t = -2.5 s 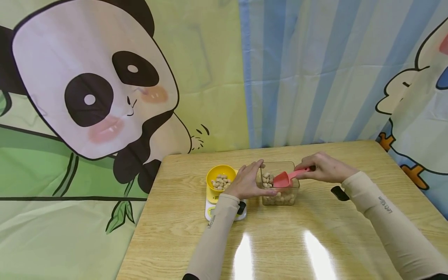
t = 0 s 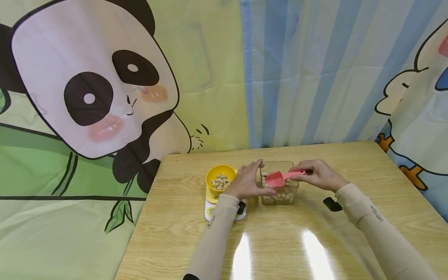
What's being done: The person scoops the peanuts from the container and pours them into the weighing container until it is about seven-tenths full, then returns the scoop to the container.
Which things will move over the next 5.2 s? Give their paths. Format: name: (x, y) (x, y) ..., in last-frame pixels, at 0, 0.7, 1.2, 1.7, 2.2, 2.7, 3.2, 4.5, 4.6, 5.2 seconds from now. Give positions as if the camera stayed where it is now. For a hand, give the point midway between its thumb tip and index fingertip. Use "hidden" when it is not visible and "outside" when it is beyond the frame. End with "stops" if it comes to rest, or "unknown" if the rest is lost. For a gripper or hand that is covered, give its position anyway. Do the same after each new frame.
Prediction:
pink plastic scoop: (281, 178) (279, 179) (280, 179) (279, 179) (279, 179) (281, 178) (282, 177) (284, 167) (283, 165) (267, 160)
scoopful of peanuts: hidden hidden hidden (265, 181) (265, 180) (266, 180) (266, 180) (268, 169) (266, 167) (250, 162)
left hand: (269, 176) (269, 175) (268, 175) (260, 167) (233, 165) (219, 172) (219, 176) stops
right hand: (290, 178) (289, 178) (289, 178) (288, 178) (290, 177) (293, 177) (295, 176) (298, 166) (297, 165) (280, 158)

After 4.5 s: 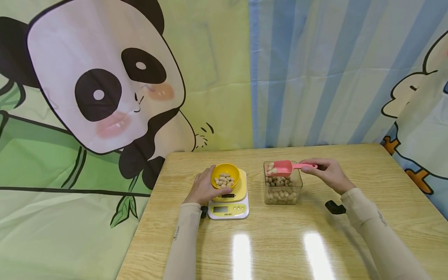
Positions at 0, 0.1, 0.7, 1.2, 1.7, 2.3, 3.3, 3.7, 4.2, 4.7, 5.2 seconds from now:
pink plastic scoop: (288, 167) (288, 165) (271, 160) (255, 158) (245, 162) (242, 169) (247, 167) (261, 164) (282, 162) (290, 172) (284, 177)
scoopful of peanuts: (272, 169) (270, 167) (254, 162) (240, 161) (231, 166) (230, 175) stops
right hand: (302, 167) (301, 165) (285, 158) (268, 155) (255, 160) (247, 166) (255, 164) (272, 162) (295, 161) (302, 171) (292, 175)

